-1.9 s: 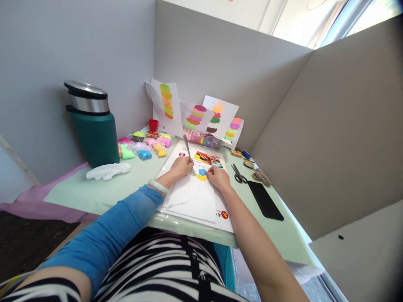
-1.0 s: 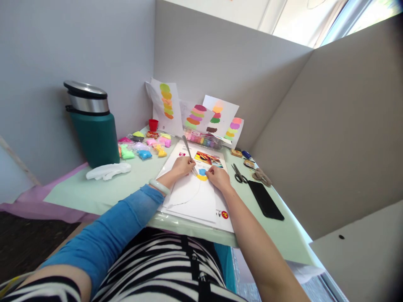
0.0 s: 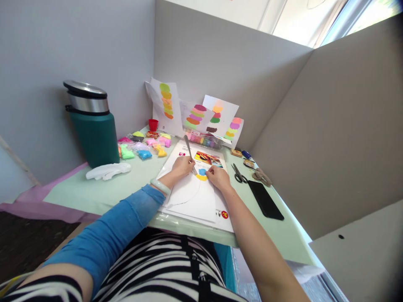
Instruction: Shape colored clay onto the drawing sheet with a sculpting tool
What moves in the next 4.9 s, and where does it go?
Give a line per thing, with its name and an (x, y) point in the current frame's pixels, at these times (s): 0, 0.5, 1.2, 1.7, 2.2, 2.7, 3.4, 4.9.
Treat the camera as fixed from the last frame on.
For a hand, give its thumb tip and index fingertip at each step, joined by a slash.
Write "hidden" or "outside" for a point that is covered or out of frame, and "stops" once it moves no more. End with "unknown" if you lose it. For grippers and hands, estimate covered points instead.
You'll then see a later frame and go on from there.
metal fork: (190, 154) (192, 155) (194, 156) (194, 156) (195, 156) (195, 157) (192, 153) (203, 155)
left hand: (194, 163)/(194, 164) (196, 163)/(196, 165) (198, 165)/(198, 167) (198, 165)/(198, 167) (198, 165)/(198, 166) (199, 166)/(199, 167) (196, 161)/(196, 163) (203, 166)/(202, 170)
right hand: (207, 172)/(209, 174) (207, 172)/(209, 173) (208, 172)/(209, 173) (207, 172)/(209, 173) (207, 172)/(209, 173) (207, 172)/(209, 173) (207, 172)/(209, 173) (210, 164)/(208, 168)

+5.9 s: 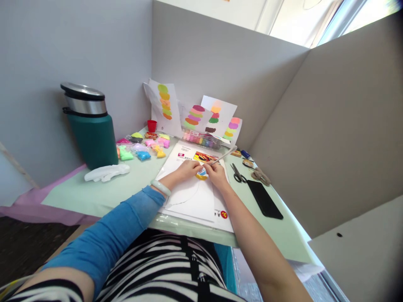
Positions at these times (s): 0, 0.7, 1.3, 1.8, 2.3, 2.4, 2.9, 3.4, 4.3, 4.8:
right hand: (205, 165)/(203, 167) (206, 170)/(204, 172) (209, 169)/(206, 170) (211, 168)/(210, 170) (212, 168)/(211, 170) (211, 168)/(210, 170) (212, 168)/(211, 170) (213, 168)/(211, 170) (209, 169)/(208, 170) (209, 168)/(208, 170)

